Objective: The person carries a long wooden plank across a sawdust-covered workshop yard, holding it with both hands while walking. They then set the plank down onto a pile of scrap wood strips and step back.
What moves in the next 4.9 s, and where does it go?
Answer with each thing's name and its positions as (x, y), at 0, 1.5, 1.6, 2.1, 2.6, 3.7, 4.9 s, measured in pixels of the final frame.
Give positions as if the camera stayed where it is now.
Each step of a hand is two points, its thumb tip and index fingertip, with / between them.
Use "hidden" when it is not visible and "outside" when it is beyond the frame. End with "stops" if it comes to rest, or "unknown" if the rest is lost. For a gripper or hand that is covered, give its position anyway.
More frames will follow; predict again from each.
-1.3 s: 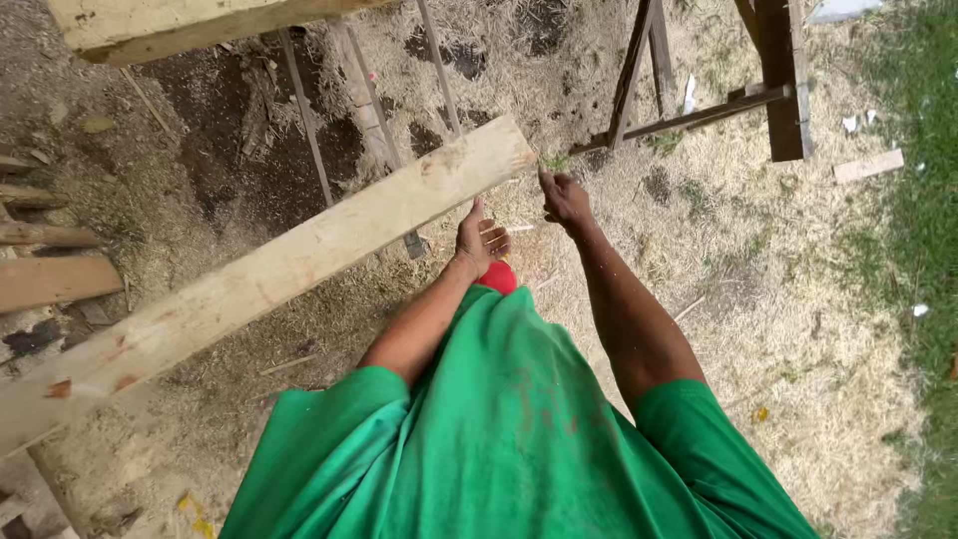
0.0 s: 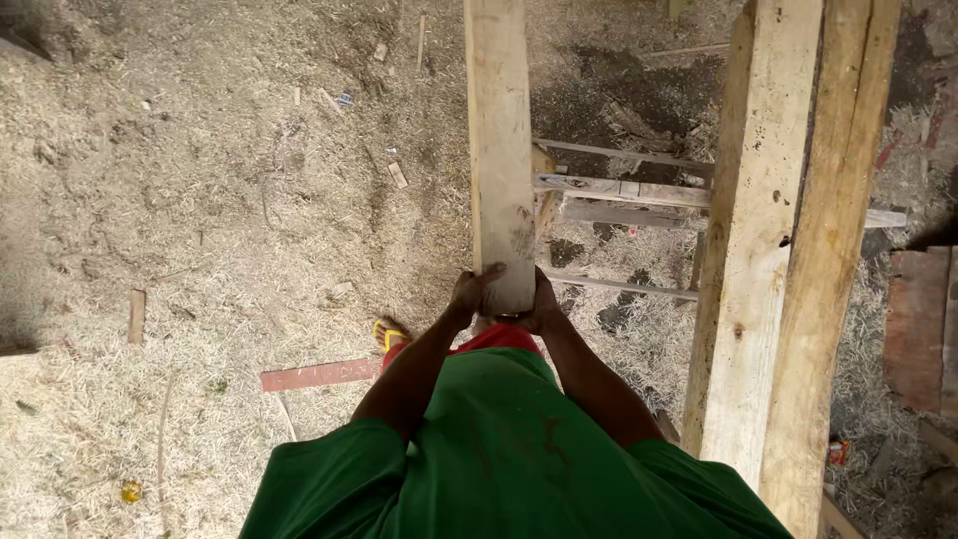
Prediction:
long pale wooden plank: (501, 157) (435, 55) (425, 62) (402, 127) (427, 69) (438, 65) (445, 38)
left hand: (502, 264)/(500, 272) (430, 148)/(434, 156) (416, 150)/(418, 162) (382, 240)/(393, 241) (418, 185)/(433, 188) (428, 176)/(434, 181) (440, 155)/(439, 164)
right hand: (531, 260)/(499, 266) (459, 168)/(422, 175) (446, 168)/(406, 178) (414, 243)/(377, 256) (441, 192)/(410, 208) (455, 187)/(427, 198) (468, 172)/(443, 176)

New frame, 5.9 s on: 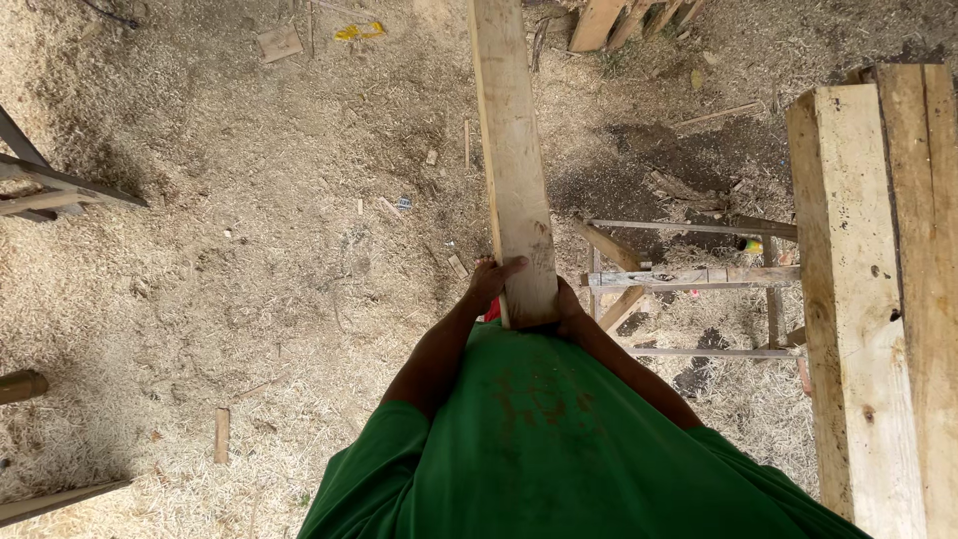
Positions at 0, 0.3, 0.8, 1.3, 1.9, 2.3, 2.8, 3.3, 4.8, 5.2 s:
long pale wooden plank: (512, 162) (511, 154) (509, 137) (510, 117) (508, 95) (505, 84) (502, 68) (502, 50) (501, 26) (501, 17)
left hand: (525, 260)/(521, 267) (523, 251)/(518, 259) (520, 230)/(517, 241) (523, 212)/(520, 224) (521, 192)/(513, 209) (519, 179)/(512, 199) (515, 164)/(507, 184) (514, 148)/(508, 168) (510, 127)/(505, 146) (509, 112)/(502, 122)
right hand: (548, 269)/(520, 275) (547, 261)/(521, 266) (545, 244)/(520, 249) (545, 227)/(519, 230) (541, 207)/(517, 212) (537, 194)/(513, 199) (534, 180)/(510, 187) (531, 163)/(506, 170) (529, 135)/(501, 145) (527, 120)/(499, 132)

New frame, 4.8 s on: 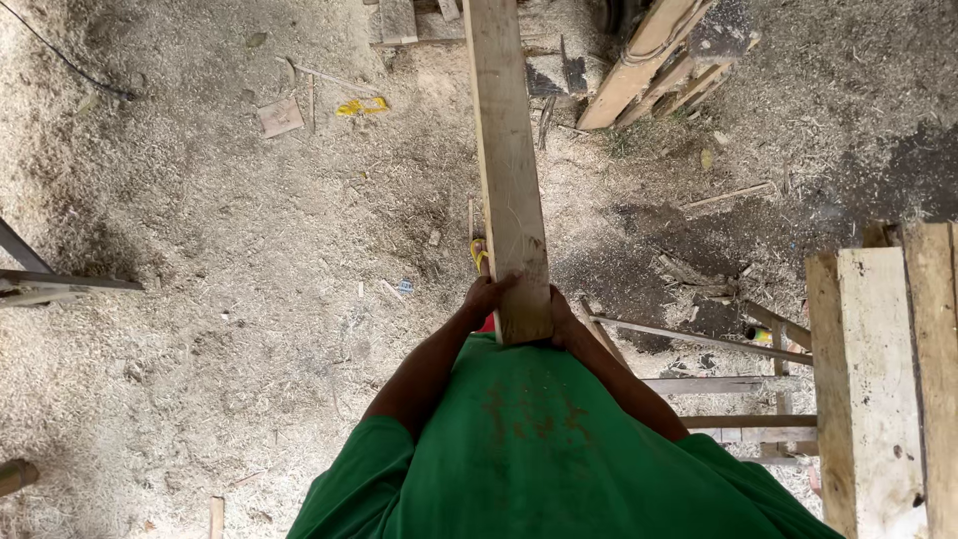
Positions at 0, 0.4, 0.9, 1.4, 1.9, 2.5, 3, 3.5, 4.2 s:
long pale wooden plank: (509, 169) (510, 161) (506, 149) (503, 134) (502, 116) (501, 97) (498, 78) (497, 62) (495, 40)
left hand: (517, 274)/(511, 281) (516, 260)/(508, 258) (516, 247)/(512, 254) (513, 230)/(505, 240) (511, 212)/(506, 226) (509, 193)/(503, 210) (509, 175)/(504, 193) (507, 161)/(504, 179) (505, 141)/(500, 163)
right hand: (536, 279)/(508, 286) (535, 265)/(506, 274) (530, 251)/(502, 260) (529, 236)/(500, 245) (529, 221)/(501, 231) (530, 205)/(503, 214) (525, 185)/(497, 195) (522, 170)/(493, 180) (518, 146)/(488, 157)

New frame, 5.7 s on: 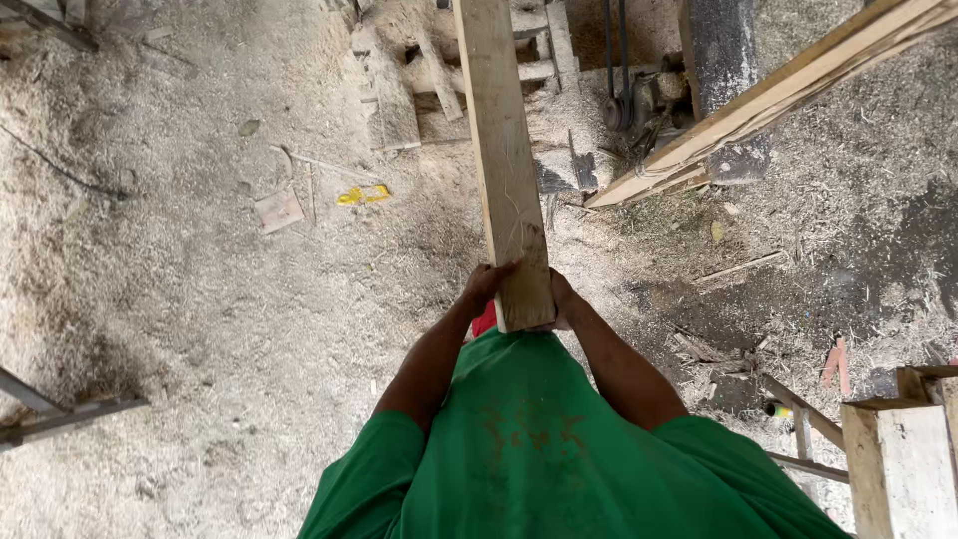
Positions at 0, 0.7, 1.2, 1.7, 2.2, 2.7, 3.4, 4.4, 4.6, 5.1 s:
long pale wooden plank: (504, 165) (500, 145) (497, 131) (495, 113) (492, 95) (490, 82) (490, 65) (486, 43) (485, 39) (484, 29)
left hand: (519, 261)/(511, 272) (514, 254)/(508, 262) (510, 234)/(505, 240) (506, 215)/(497, 228) (503, 196)/(494, 211) (503, 183)/(496, 200) (502, 164)/(495, 185) (499, 138)/(493, 162) (498, 135)/(490, 159) (496, 122)/(487, 147)
right hand: (538, 264)/(513, 285) (532, 252)/(505, 268) (527, 236)/(502, 252) (530, 217)/(505, 234) (523, 197)/(499, 214) (524, 185)/(499, 206) (523, 171)/(499, 191) (519, 143)/(493, 166) (519, 140)/(492, 161) (515, 126)/(489, 148)

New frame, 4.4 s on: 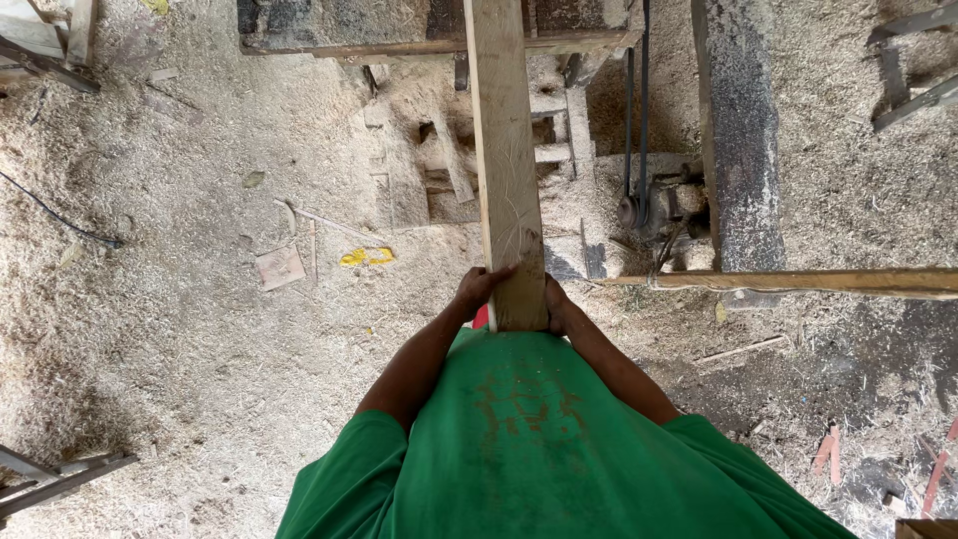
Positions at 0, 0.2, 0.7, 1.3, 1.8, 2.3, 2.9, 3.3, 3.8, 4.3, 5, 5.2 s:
long pale wooden plank: (506, 165) (505, 160) (505, 150) (503, 132) (503, 116) (624, 68) (624, 68) (624, 68) (624, 68) (624, 68) outside outside
left hand: (513, 268)/(505, 281) (513, 263)/(502, 276) (511, 250)/(500, 264) (508, 230)/(497, 245) (504, 221)/(479, 231) (332, 154)/(346, 163) (181, 21)/(196, 39) outside outside outside outside outside
right hand: (533, 267)/(504, 284) (533, 263)/(504, 278) (530, 250)/(502, 265) (528, 230)/(503, 248) (534, 222)/(529, 239) (334, 146)/(359, 150) (177, 18)/(198, 34) outside outside outside outside outside

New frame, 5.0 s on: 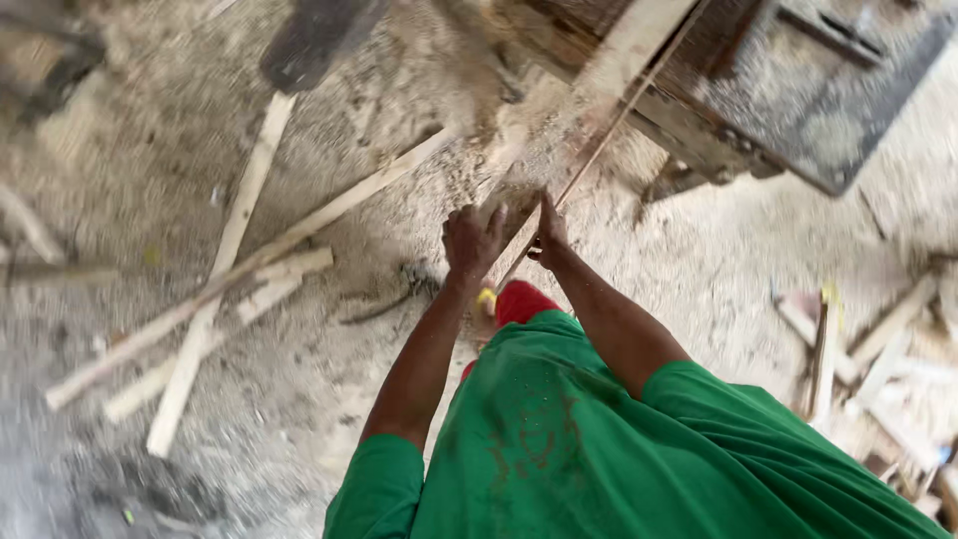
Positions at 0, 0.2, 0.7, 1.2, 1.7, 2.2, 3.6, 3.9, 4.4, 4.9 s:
long pale wooden plank: (587, 120) (578, 139) (560, 176) (553, 180) (546, 190) (537, 201) (516, 232) (512, 237) (499, 253) (494, 260)
left hand: (503, 209)/(482, 207) (519, 212)/(510, 218) (517, 235)/(516, 224) (515, 239)/(513, 211) (510, 247)/(510, 218) (497, 265)/(501, 237) (470, 304)/(476, 279) (463, 313)/(469, 285) (452, 326)/(460, 298) (444, 335)/(452, 306)
right hand: (544, 186)/(533, 208) (553, 189)/(529, 207) (551, 211)/(534, 234) (546, 215)/(529, 235) (542, 226)/(523, 244) (529, 242)/(511, 260) (499, 284)/(491, 295) (494, 292)/(483, 303) (483, 305)/(476, 314) (476, 315)/(469, 322)

